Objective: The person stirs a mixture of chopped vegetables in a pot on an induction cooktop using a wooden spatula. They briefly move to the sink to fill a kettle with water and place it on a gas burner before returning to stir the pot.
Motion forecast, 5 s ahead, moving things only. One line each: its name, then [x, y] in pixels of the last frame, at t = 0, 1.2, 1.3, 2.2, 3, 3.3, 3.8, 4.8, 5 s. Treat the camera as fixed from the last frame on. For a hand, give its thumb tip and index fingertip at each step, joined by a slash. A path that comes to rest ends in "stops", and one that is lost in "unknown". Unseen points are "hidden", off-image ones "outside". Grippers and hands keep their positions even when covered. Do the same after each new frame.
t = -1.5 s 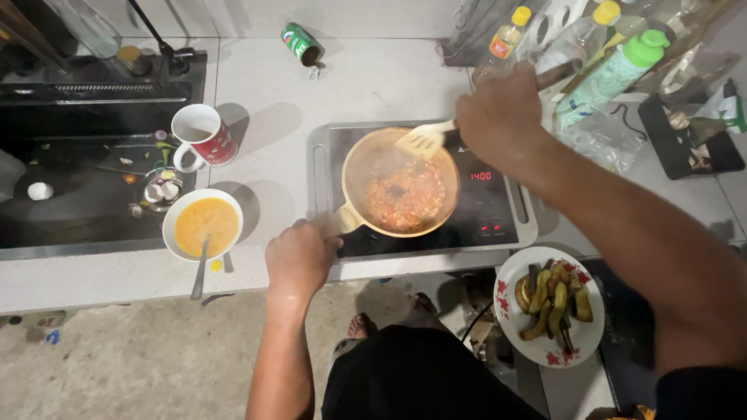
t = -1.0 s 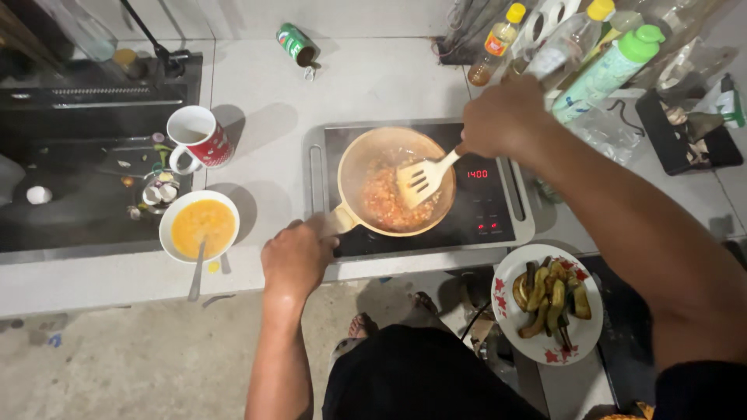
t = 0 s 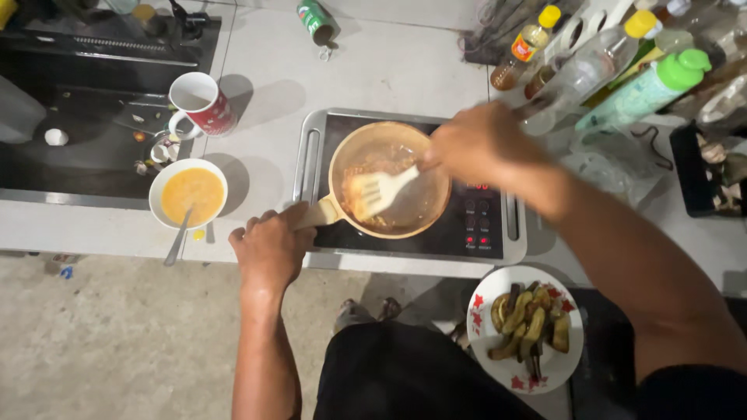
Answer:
cream slotted spatula with wooden handle: [420, 168] [432, 160] [435, 164] [425, 175] [431, 173] [458, 186] [465, 212] [433, 200] [474, 206]
left hand: [311, 235]/[304, 209] [307, 237]/[303, 210] [309, 236]/[305, 205] [309, 235]/[296, 204] [296, 239]/[294, 209] [303, 238]/[294, 210] [302, 237]/[295, 210] [306, 238]/[298, 208] [308, 239]/[297, 206]
right hand: [440, 161]/[428, 169] [437, 149]/[459, 149] [447, 152]/[468, 159] [449, 189]/[434, 177] [447, 183]/[434, 172] [488, 210]/[473, 199] [494, 230]/[472, 210] [459, 205]/[445, 199] [497, 209]/[490, 211]

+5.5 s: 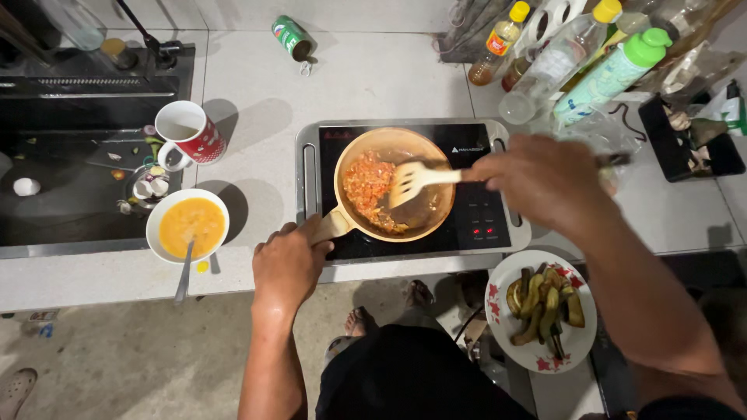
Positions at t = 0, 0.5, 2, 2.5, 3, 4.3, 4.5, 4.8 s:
cream slotted spatula with wooden handle: [465, 176] [484, 174] [434, 183] [425, 172] [411, 151] [436, 170] [433, 155] [425, 128]
right hand: [494, 187]/[480, 187] [517, 171]/[500, 176] [451, 185]/[436, 183] [453, 178]/[431, 170] [433, 160]/[430, 153] [446, 167]/[474, 158] [435, 148]/[466, 137] [434, 119]/[452, 126]

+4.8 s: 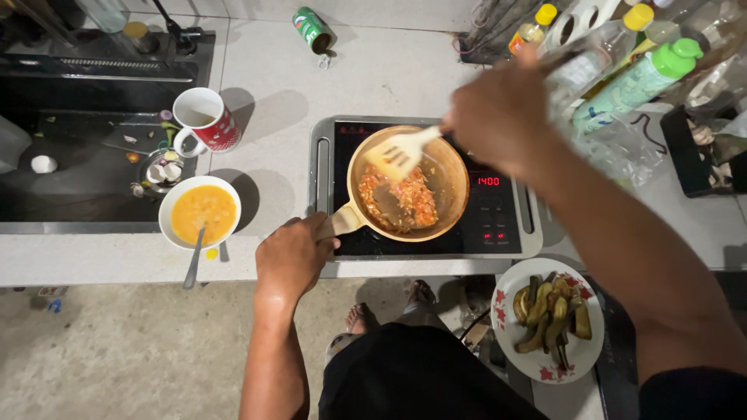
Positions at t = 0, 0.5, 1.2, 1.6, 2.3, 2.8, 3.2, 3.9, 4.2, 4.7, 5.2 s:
cream slotted spatula with wooden handle: [442, 129] [454, 166] [513, 199] [465, 191] [482, 196] [495, 206] [480, 202] [469, 201] [485, 202] [488, 203] [500, 197]
right hand: [452, 121]/[470, 129] [469, 168]/[470, 163] [525, 207]/[513, 200] [482, 209]/[470, 197] [503, 207]/[497, 194] [516, 221]/[512, 206] [500, 213]/[496, 199] [494, 215]/[488, 201] [507, 211]/[503, 198] [510, 215]/[506, 199] [525, 211]/[517, 196]

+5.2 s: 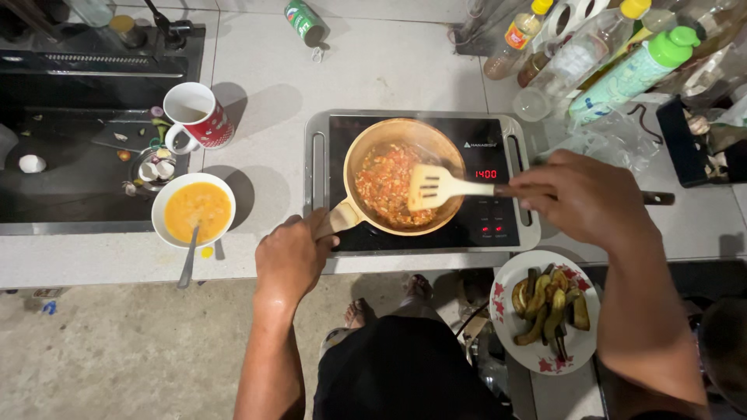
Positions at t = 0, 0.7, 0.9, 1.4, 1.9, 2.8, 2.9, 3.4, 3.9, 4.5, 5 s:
cream slotted spatula with wooden handle: [498, 190] [495, 194] [498, 196] [494, 198] [493, 196] [489, 198] [489, 199] [487, 196] [488, 198] [491, 194] [484, 196]
right hand: [524, 205]/[516, 189] [521, 208]/[511, 191] [522, 212]/[514, 194] [518, 212]/[512, 195] [514, 209]/[509, 197] [515, 209]/[501, 196] [511, 211]/[504, 196] [514, 213]/[504, 199] [511, 211]/[501, 198] [518, 204]/[508, 191] [509, 210]/[498, 202]

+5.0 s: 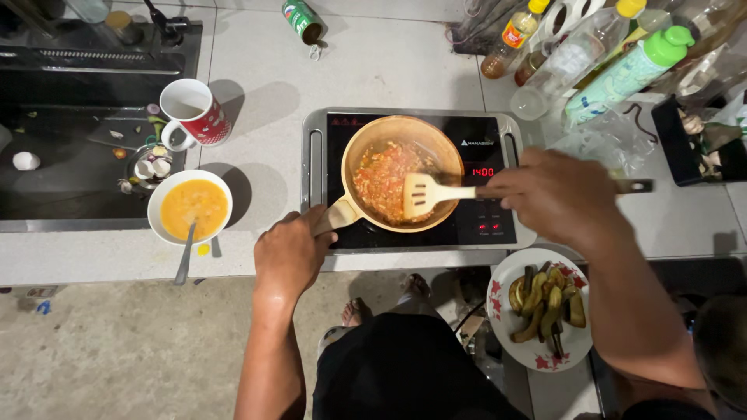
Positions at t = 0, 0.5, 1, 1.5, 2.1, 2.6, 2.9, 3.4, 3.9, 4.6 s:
cream slotted spatula with wooden handle: [481, 192] [479, 190] [499, 188] [463, 190] [441, 184] [426, 178] [415, 165] [431, 138] [422, 134] [452, 121]
right hand: [505, 206]/[495, 198] [504, 204]/[494, 195] [520, 197]/[509, 196] [485, 204]/[473, 193] [459, 188]/[445, 187] [447, 179]/[427, 176] [443, 170]/[418, 165] [452, 137]/[440, 142] [440, 131]/[454, 140] [465, 108]/[473, 116]

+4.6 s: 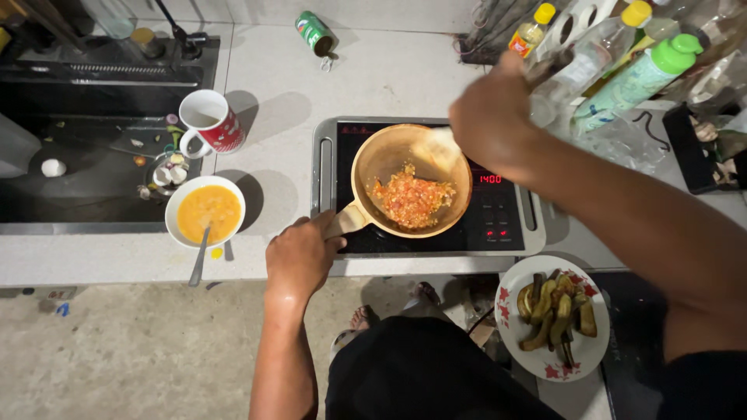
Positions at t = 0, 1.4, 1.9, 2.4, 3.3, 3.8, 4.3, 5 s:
cream slotted spatula with wooden handle: [462, 131] [454, 164] [486, 160] [442, 165] [440, 165] [460, 155] [451, 167] [487, 169]
right hand: [476, 118]/[483, 125] [456, 155]/[461, 154] [504, 145]/[521, 150] [463, 149]/[477, 155] [447, 156]/[469, 158] [461, 158]/[494, 161] [448, 165]/[477, 169] [502, 162]/[517, 171]

